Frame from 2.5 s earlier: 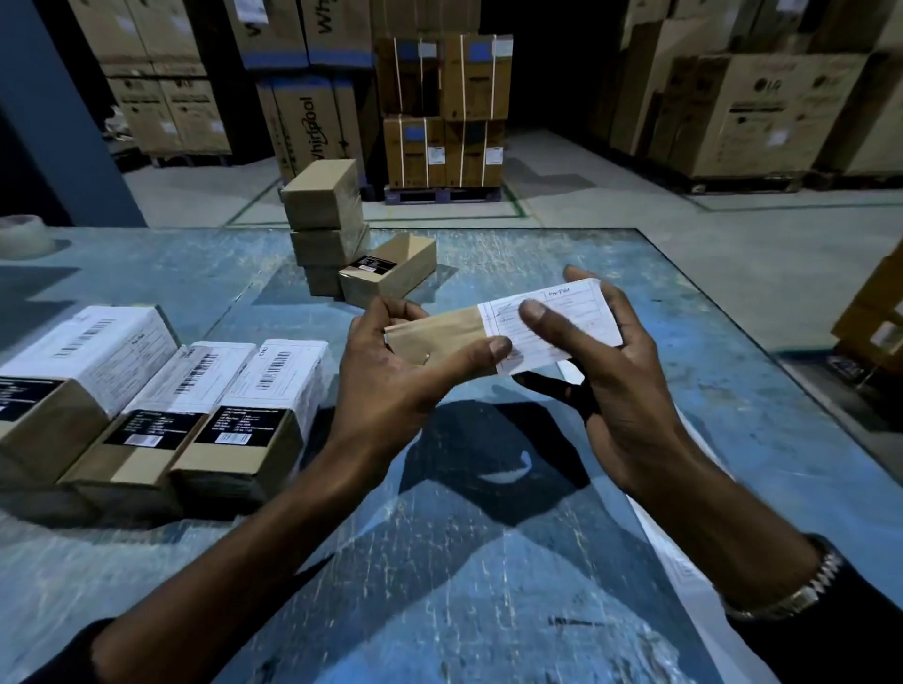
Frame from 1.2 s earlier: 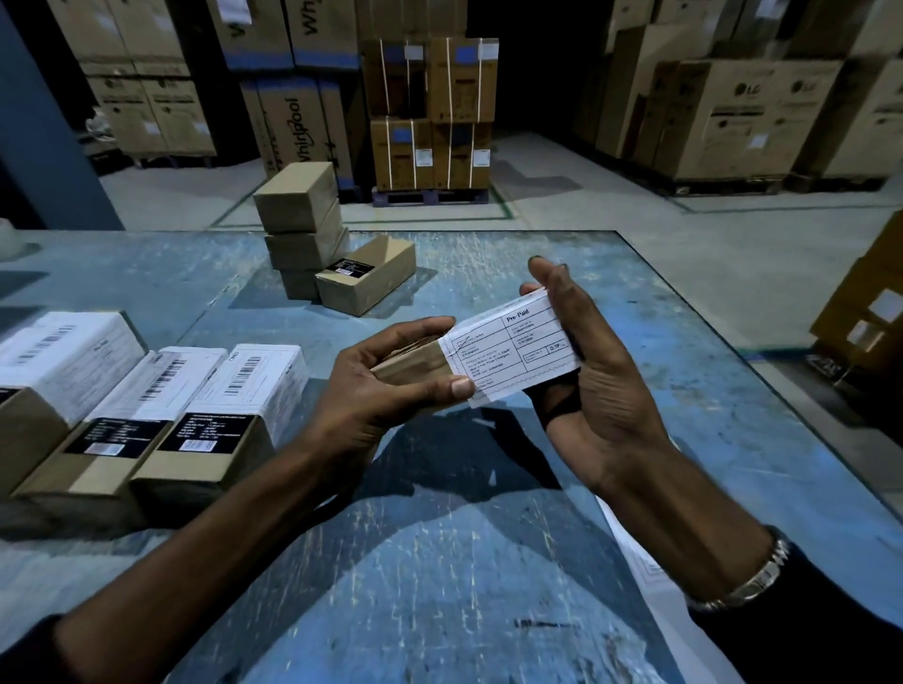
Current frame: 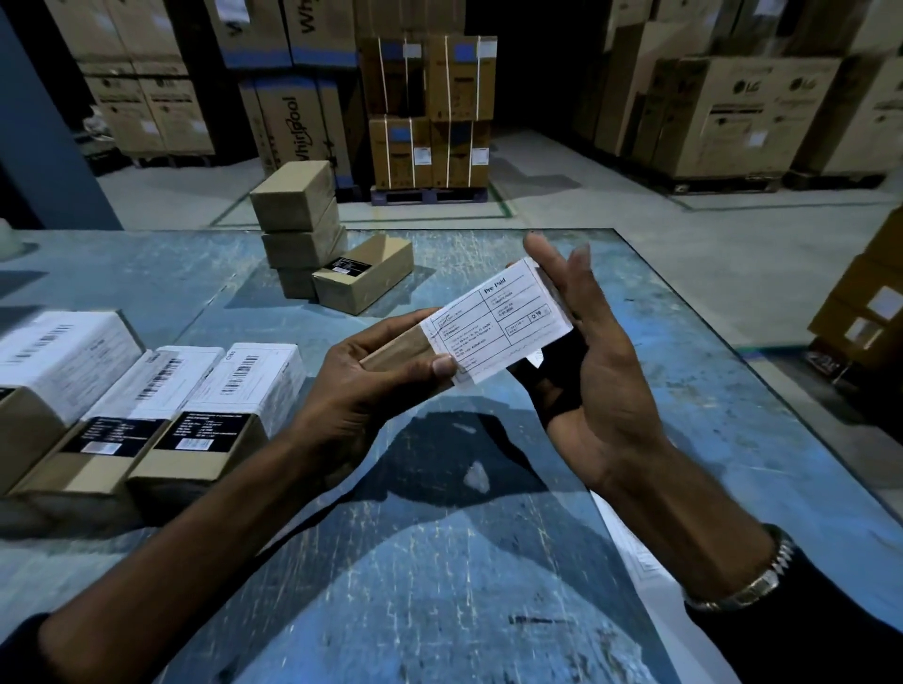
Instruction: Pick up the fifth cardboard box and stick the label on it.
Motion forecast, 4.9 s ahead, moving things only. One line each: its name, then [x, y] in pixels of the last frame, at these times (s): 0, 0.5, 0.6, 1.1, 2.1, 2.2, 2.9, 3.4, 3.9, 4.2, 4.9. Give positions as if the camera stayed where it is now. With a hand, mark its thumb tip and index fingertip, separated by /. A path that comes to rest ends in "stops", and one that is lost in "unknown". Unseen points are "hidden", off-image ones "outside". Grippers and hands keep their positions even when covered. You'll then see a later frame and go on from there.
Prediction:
small cardboard box with white shipping label: [473, 331] [459, 327] [459, 327] [442, 334] [429, 343] [430, 348] [436, 378] [440, 374] [441, 391] [439, 394] [458, 377]
left hand: [451, 373]/[450, 322] [448, 361]/[450, 326] [437, 357]/[447, 326] [428, 347]/[416, 331] [423, 340]/[397, 328] [416, 331]/[385, 320] [414, 319]/[395, 336] [399, 295]/[392, 329] [455, 356]/[412, 376] [455, 364]/[402, 379] [452, 366]/[442, 353]
right hand: [559, 266]/[520, 244] [547, 276]/[518, 251] [542, 279]/[517, 252] [520, 312]/[506, 260] [516, 283]/[507, 266] [517, 293]/[505, 278] [482, 361]/[469, 360] [487, 370]/[485, 354] [488, 394]/[477, 356] [489, 399]/[479, 365] [531, 285]/[494, 317]

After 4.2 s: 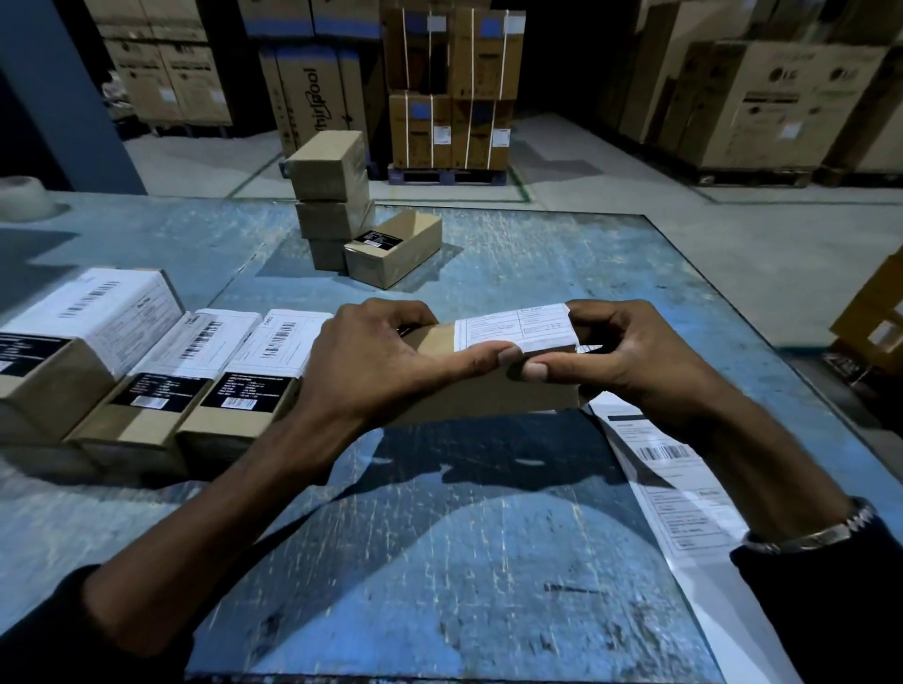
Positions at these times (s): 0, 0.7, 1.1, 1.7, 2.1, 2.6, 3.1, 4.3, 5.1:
small cardboard box with white shipping label: [483, 367] [502, 351] [512, 348] [504, 348] [496, 315] [507, 313] [515, 324] [503, 333] [453, 339]
left hand: [505, 336]/[443, 351] [498, 339]/[484, 327] [504, 334]/[488, 317] [497, 327]/[486, 316] [485, 327]/[457, 292] [500, 340]/[456, 291] [504, 360]/[455, 301] [508, 367]/[432, 247] [504, 298]/[342, 259]
right hand: [535, 373]/[523, 340] [586, 260]/[538, 294] [557, 282]/[549, 298] [594, 265]/[564, 302] [570, 289]/[540, 253] [590, 265]/[550, 252] [598, 279]/[563, 247] [530, 304]/[538, 299] [529, 333]/[482, 313]

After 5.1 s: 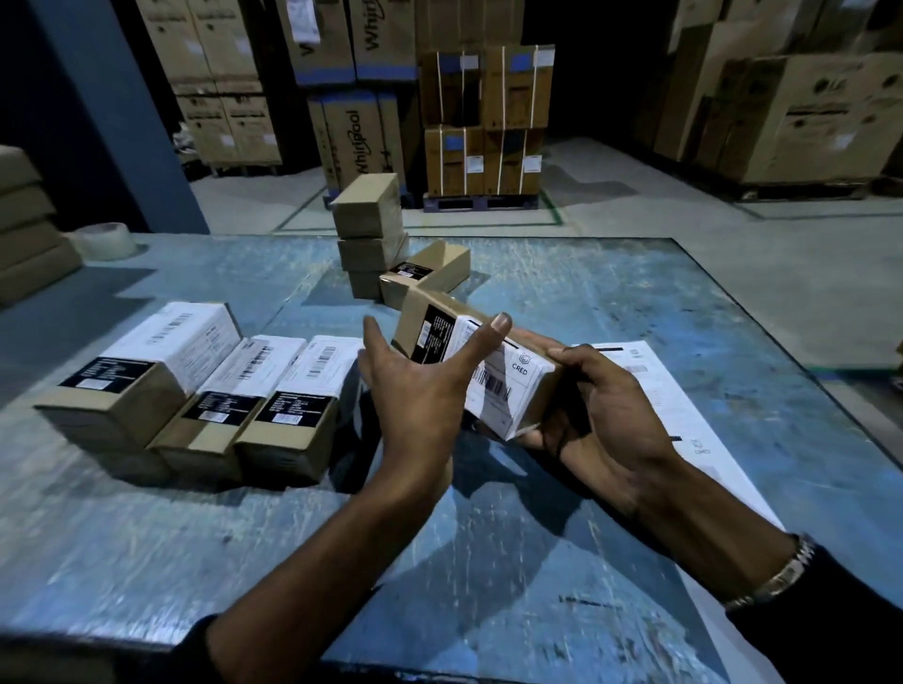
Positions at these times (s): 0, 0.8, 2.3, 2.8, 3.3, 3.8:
small cardboard box with white shipping label: [476, 362] [468, 371] [254, 332] [237, 352] stops
left hand: [518, 327]/[378, 292] [525, 427]/[464, 333] [271, 353]/[240, 293] [271, 347]/[196, 343] [265, 357]/[187, 349] [249, 342]/[189, 364]
right hand: [546, 357]/[503, 339] [508, 406]/[487, 358] [486, 395]/[490, 408] [490, 409]/[492, 420] [490, 419]/[491, 428] [492, 425]/[491, 433]

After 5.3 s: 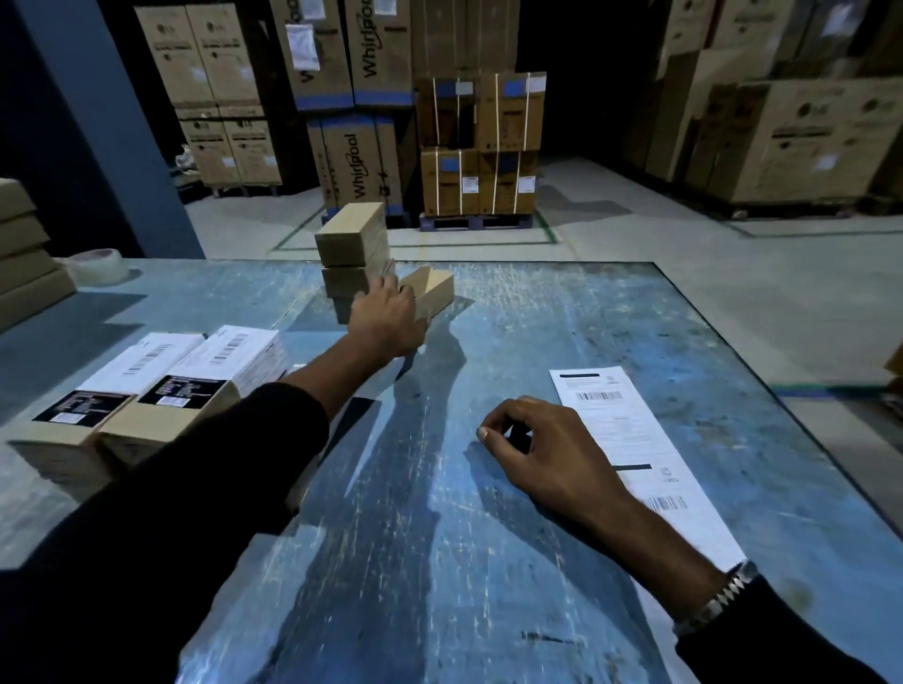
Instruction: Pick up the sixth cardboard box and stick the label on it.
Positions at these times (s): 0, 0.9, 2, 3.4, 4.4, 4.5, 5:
small cardboard box with black sticker: [423, 296] [460, 403] [468, 461] [467, 470] stops
white shipping label: [669, 511] [669, 511] [669, 511] [669, 511] [669, 511] [669, 511] [690, 524]
long white label backing strip: [649, 479] [649, 479] [649, 479] [649, 479] [746, 663] [749, 678] [751, 675]
left hand: [426, 321]/[402, 294] [441, 435]/[438, 392] [459, 483]/[439, 408] [672, 662]/[667, 629] [699, 630]/[651, 580] [707, 641]/[650, 575] [728, 680]/[654, 576]
right hand: [483, 429]/[486, 438] [521, 376]/[535, 357] [499, 388]/[504, 411] [735, 613]/[700, 569] [663, 561]/[647, 533] [676, 594]/[657, 554] [684, 602]/[673, 586]

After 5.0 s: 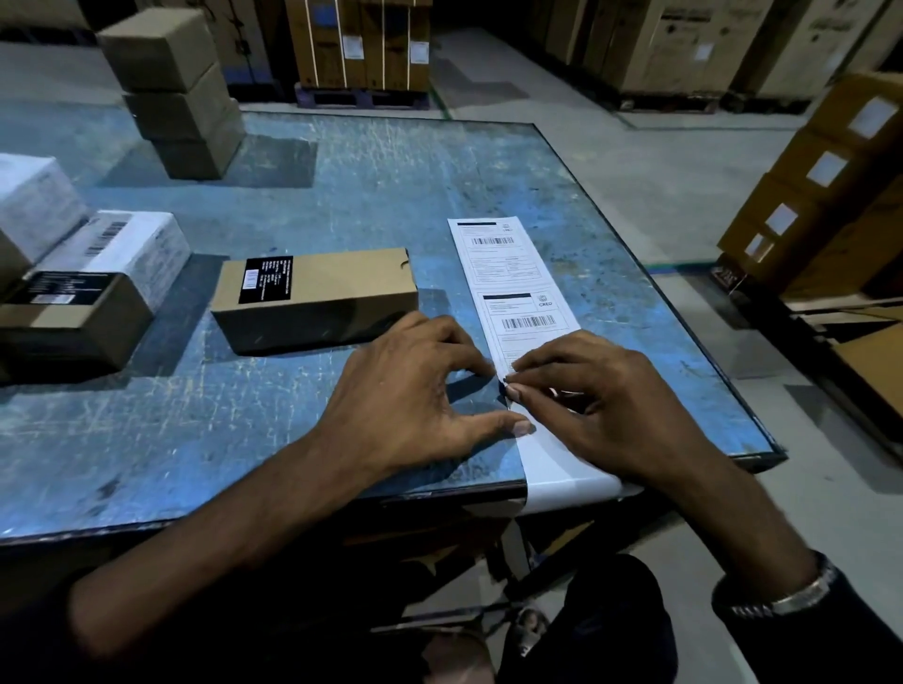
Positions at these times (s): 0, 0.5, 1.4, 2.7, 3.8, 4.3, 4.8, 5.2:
white shipping label: [532, 331] [530, 322] [525, 326] [548, 331] [553, 340] [561, 331] [574, 314] [564, 290]
long white label backing strip: [536, 388] [534, 380] [532, 388] [558, 383] [543, 392] [549, 396] [551, 396] [550, 382]
left hand: [540, 425]/[497, 373] [516, 412]/[513, 383] [506, 418]/[519, 387] [534, 433]/[527, 424] [541, 446]/[541, 429] [545, 435]/[557, 403] [538, 391]/[543, 354] [544, 363]/[518, 344]
right hand: [521, 390]/[514, 381] [533, 373]/[527, 364] [526, 372]/[526, 368] [577, 315]/[578, 332] [587, 307]/[584, 319] [595, 292]/[592, 305] [605, 269]/[605, 288] [601, 240]/[596, 256]

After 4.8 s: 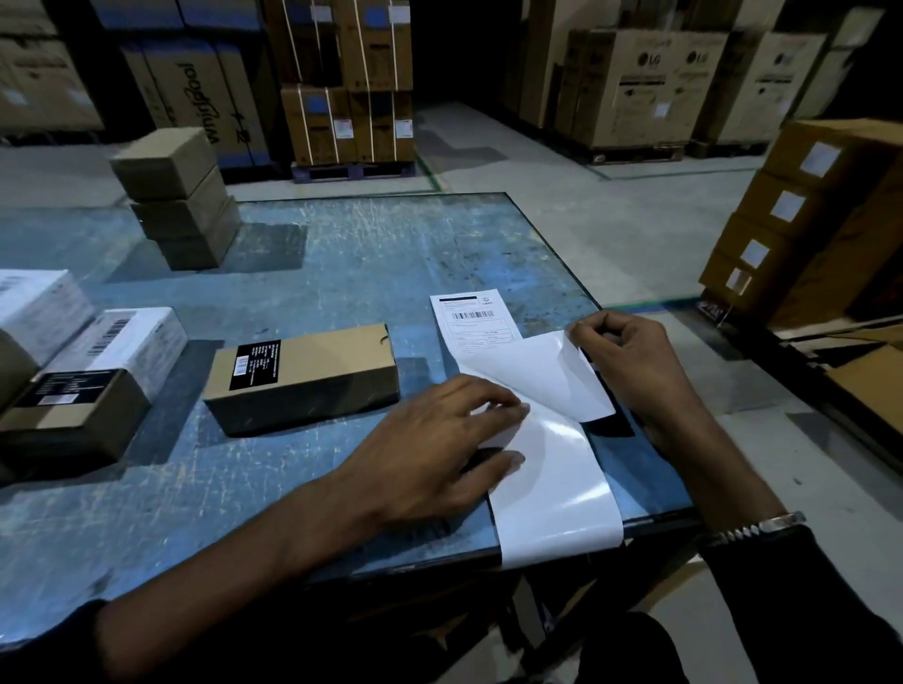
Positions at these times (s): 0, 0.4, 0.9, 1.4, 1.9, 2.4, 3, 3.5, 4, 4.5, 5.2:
white shipping label: [546, 372] [536, 349] [561, 332] [570, 304] [620, 259] [447, 206] [427, 231] [370, 258] [313, 274] [342, 301] [380, 293]
long white label backing strip: [536, 451] [535, 436] [531, 431] [527, 428] stops
left hand: [513, 453]/[517, 415] [517, 425]/[496, 406] [515, 423]/[504, 393] [498, 401]/[492, 363] [499, 398]/[492, 365] [511, 397]/[495, 383] [468, 379]/[477, 358] [280, 242]/[313, 271] [289, 262]/[309, 280] [301, 260]/[317, 277] [317, 276]/[328, 288]
right hand: [570, 329]/[572, 346] [564, 302]/[562, 316] [608, 298]/[602, 312] [642, 270]/[633, 283] [671, 220]/[662, 229] [504, 206]/[487, 201] [468, 205]/[463, 213] [399, 218]/[399, 233] [324, 285]/[322, 267] [349, 242]/[369, 209] [388, 236]/[389, 243]

